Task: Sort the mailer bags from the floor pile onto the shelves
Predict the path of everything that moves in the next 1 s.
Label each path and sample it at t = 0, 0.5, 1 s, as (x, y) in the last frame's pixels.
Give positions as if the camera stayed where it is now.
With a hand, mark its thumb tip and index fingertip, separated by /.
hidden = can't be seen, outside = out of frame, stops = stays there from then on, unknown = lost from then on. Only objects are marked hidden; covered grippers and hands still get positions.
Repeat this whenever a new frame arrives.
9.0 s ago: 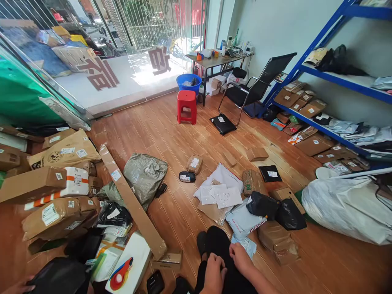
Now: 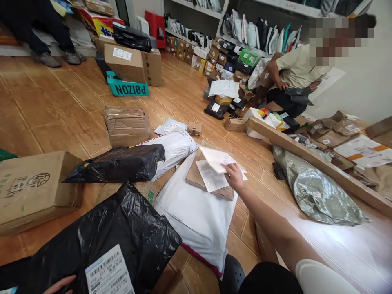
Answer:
flat white mailer with label: (220, 160) (216, 170) (206, 181)
flat white mailer: (211, 177) (239, 175) (230, 186)
right hand: (224, 172)/(220, 166) (211, 184)/(212, 176) (206, 198)/(203, 190)

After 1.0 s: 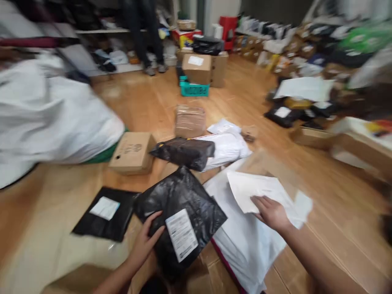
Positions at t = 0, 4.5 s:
black mailer bag with white label: (179, 216) (166, 221)
flat white mailer with label: (255, 191) (234, 203)
flat white mailer: (293, 209) (282, 247)
left hand: (161, 229)/(160, 215) (148, 215)/(148, 212)
right hand: (251, 210)/(249, 199) (255, 187)/(267, 181)

